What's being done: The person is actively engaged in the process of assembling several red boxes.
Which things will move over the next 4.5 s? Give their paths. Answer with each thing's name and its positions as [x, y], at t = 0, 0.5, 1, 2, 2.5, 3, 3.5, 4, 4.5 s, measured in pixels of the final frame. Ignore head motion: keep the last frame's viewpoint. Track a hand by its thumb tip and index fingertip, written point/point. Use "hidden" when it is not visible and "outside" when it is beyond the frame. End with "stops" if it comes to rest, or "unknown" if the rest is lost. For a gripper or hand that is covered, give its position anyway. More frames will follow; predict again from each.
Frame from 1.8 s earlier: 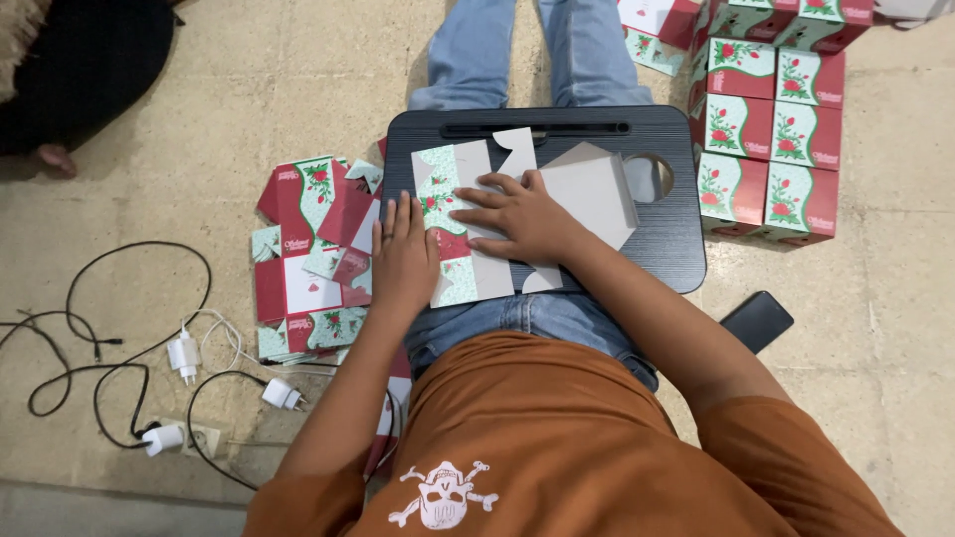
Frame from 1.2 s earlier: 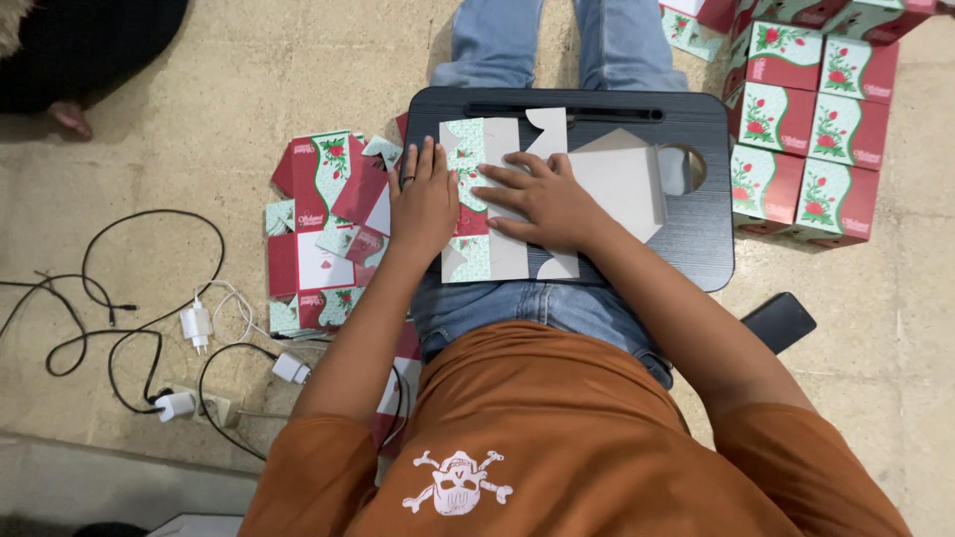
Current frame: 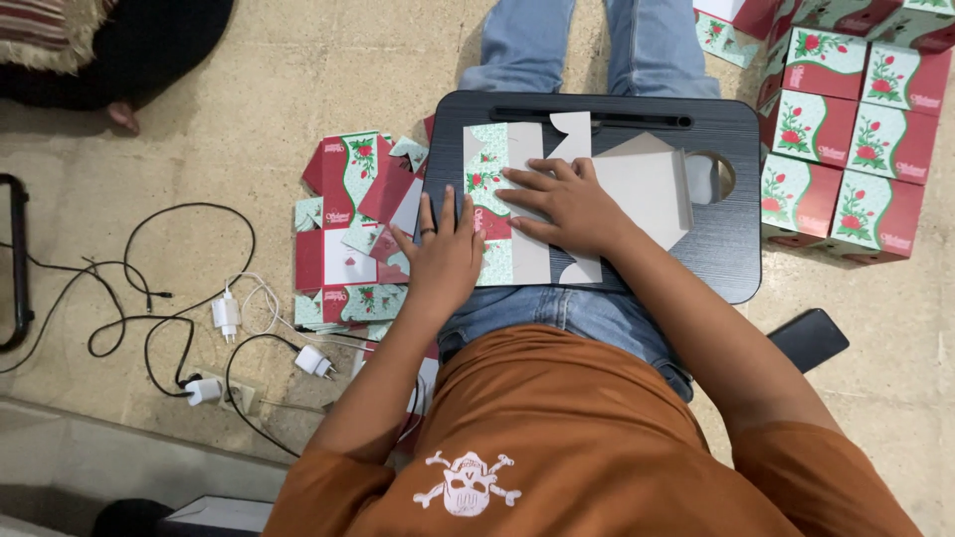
red floral cardboard box with white interior: [557, 200] [553, 204] [552, 201] [550, 196] [528, 193] [531, 197] [566, 189] stops
left hand: [481, 231]/[468, 201] [486, 204]/[461, 170] [486, 203]/[456, 172] [484, 210]/[475, 182] [457, 200]/[439, 166] [491, 186]/[492, 143] [580, 176]/[579, 149] [572, 204]/[566, 157] [543, 150]/[531, 112]
right hand: [510, 220]/[499, 198] [508, 224]/[496, 202] [507, 222]/[494, 200] [518, 206]/[506, 192] [560, 171]/[558, 164] [547, 191]/[548, 167] [590, 141]/[578, 143] [582, 146]/[587, 129] [572, 163]/[570, 138]

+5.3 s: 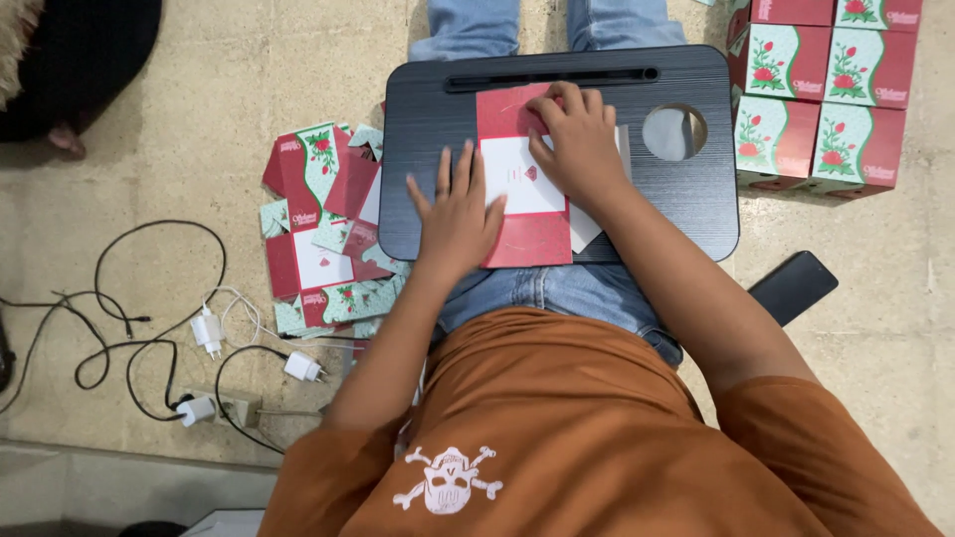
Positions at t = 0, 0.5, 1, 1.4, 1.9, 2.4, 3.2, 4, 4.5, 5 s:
red floral cardboard box with white interior: [533, 175] [531, 174] [533, 171] [530, 172] [531, 162] [533, 164] [523, 176] [495, 175] [503, 180] [521, 134]
left hand: [504, 196]/[478, 152] [503, 179]/[478, 139] [514, 181]/[480, 139] [502, 145]/[478, 107] [500, 188]/[478, 143] [505, 150]/[478, 112] [507, 130]/[460, 80] [420, 128]/[418, 87] [421, 134]/[430, 130] [417, 104]/[418, 92]
right hand: [533, 133]/[530, 111] [531, 132]/[527, 111] [535, 128]/[531, 108] [532, 134]/[529, 106] [532, 120]/[531, 93] [534, 122]/[529, 95] [547, 104]/[548, 78] [477, 203]/[467, 166] [516, 158]/[511, 143] [644, 89]/[617, 96]

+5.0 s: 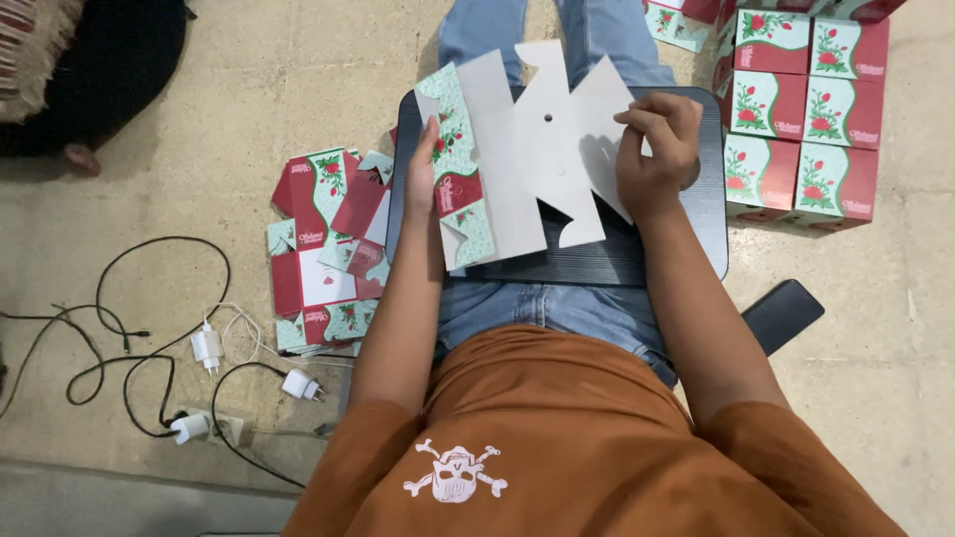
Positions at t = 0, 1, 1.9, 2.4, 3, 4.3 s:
red floral cardboard box with white interior: [530, 154] [518, 149] [541, 122] [554, 115] [549, 113] [537, 114]
left hand: [431, 125]/[431, 115] [452, 149]/[467, 126] [461, 144]/[475, 130] [568, 233]/[572, 174] [560, 221]/[562, 157] [584, 177]/[565, 158]
right hand: [645, 113]/[621, 118] [588, 192]/[557, 152] [599, 125]/[596, 102] [620, 109]/[614, 78] [620, 114]/[610, 91] [611, 128]/[599, 118]

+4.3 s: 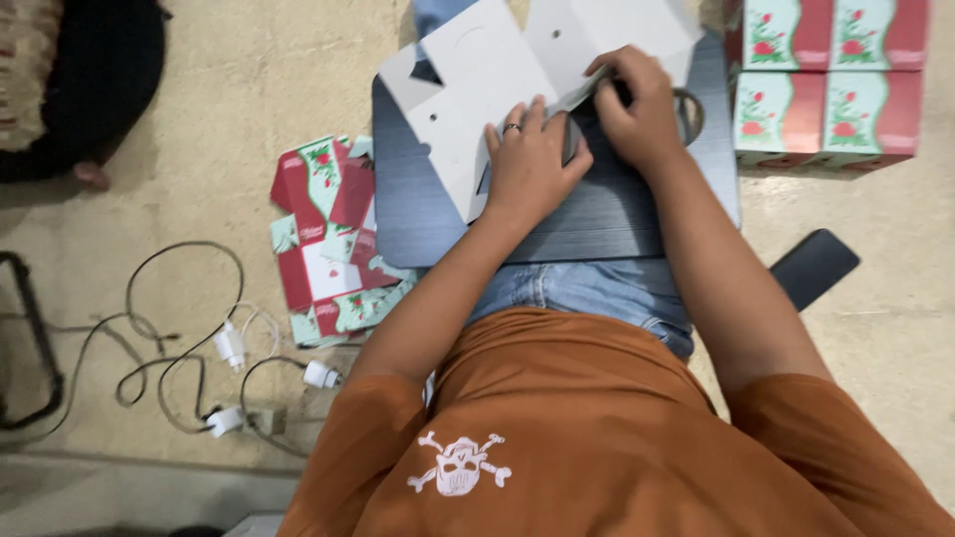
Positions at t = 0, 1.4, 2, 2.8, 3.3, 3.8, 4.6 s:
red floral cardboard box with white interior: [522, 81] [526, 79] [513, 83] [509, 83] [499, 84] [512, 89] [529, 74]
left hand: [581, 145]/[560, 125] [517, 142]/[518, 123] [519, 151]/[527, 131] [527, 150]/[528, 138] [526, 146]/[514, 127] [537, 149]/[536, 132] [530, 243]/[493, 134]
right hand: [605, 88]/[591, 78] [593, 87]/[580, 81] [553, 109]/[535, 104] [539, 125]/[514, 119] [564, 131]/[549, 92] [555, 142]/[536, 114] [567, 116]/[575, 105]

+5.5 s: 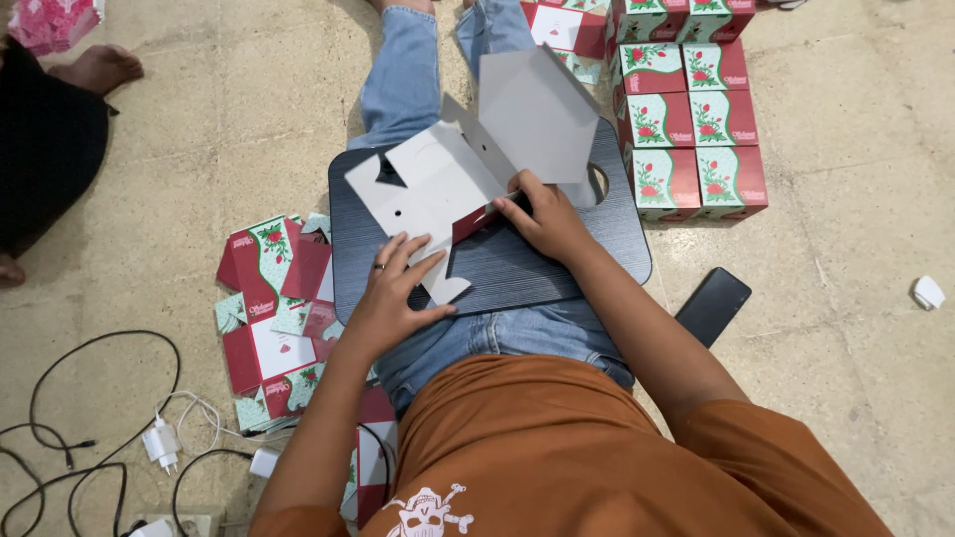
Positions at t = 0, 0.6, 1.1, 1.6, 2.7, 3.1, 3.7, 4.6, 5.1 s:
red floral cardboard box with white interior: [469, 169] [464, 171] [468, 167] [471, 170] [463, 172] [459, 184] [486, 196] stops
left hand: [455, 310]/[444, 250] [440, 262]/[445, 252] [469, 221]/[476, 204] [500, 248]/[489, 209] [407, 221]/[393, 192] [390, 219]/[407, 214] [500, 263]/[504, 249] [515, 278]/[513, 255] [509, 287]/[500, 266]
right hand: [496, 202]/[510, 195] [497, 202]/[511, 193] [495, 206]/[511, 200] [486, 224]/[505, 193] [511, 172]/[513, 168] [520, 187]/[506, 158] [569, 143]/[562, 162] [533, 187]/[536, 159] [569, 191]/[551, 149]

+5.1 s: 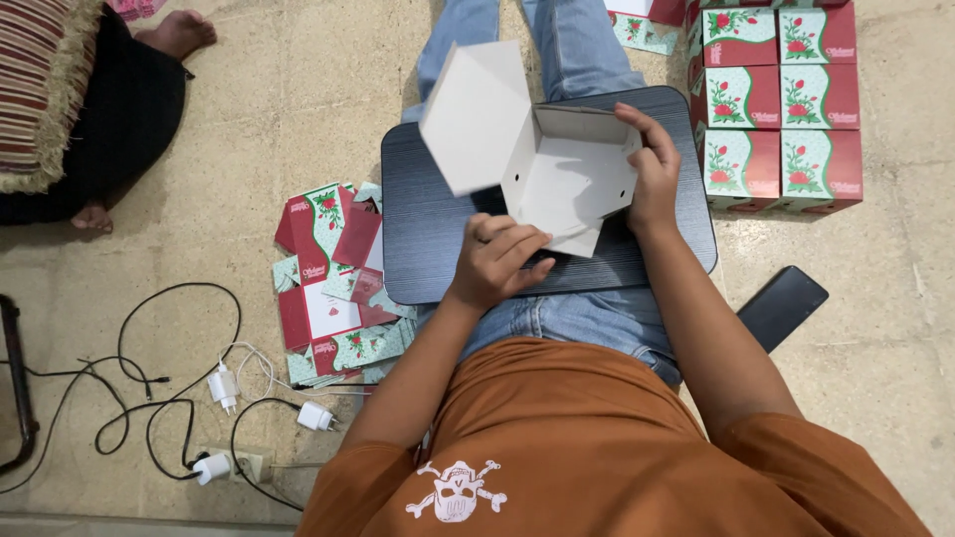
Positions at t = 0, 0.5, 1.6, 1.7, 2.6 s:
red floral cardboard box with white interior: [546, 166] [520, 181] [477, 179] [476, 175] [492, 157]
left hand: [558, 261]/[550, 238] [554, 257]/[542, 249] [482, 253]/[497, 225] [473, 234]/[493, 214] [520, 190]/[488, 150]
right hand: [632, 163]/[617, 116] [591, 142]/[589, 144] [566, 190]/[542, 198] [570, 188]/[545, 193] [543, 183]/[559, 176]

